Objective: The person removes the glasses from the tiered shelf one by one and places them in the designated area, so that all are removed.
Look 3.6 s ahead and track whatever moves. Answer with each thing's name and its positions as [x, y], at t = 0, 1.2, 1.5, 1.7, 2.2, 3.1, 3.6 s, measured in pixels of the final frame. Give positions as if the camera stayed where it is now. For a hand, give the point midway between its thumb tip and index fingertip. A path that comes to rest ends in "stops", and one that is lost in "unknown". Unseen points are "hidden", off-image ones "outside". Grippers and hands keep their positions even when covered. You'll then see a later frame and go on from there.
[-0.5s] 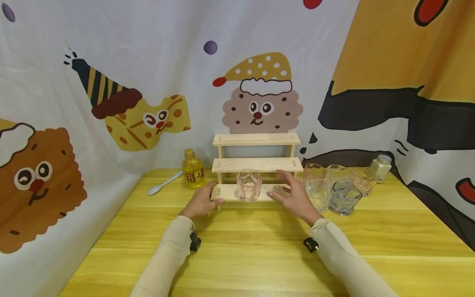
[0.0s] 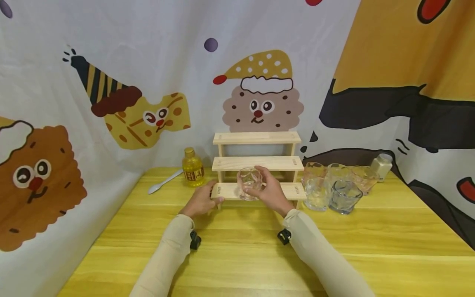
pink-tinted glass tumbler: [249, 183] [263, 188] [277, 187] [288, 187] [325, 188] [388, 193] [374, 198]
right hand: [251, 178] [259, 181] [274, 180] [284, 180] [321, 178] [389, 183] [373, 191]

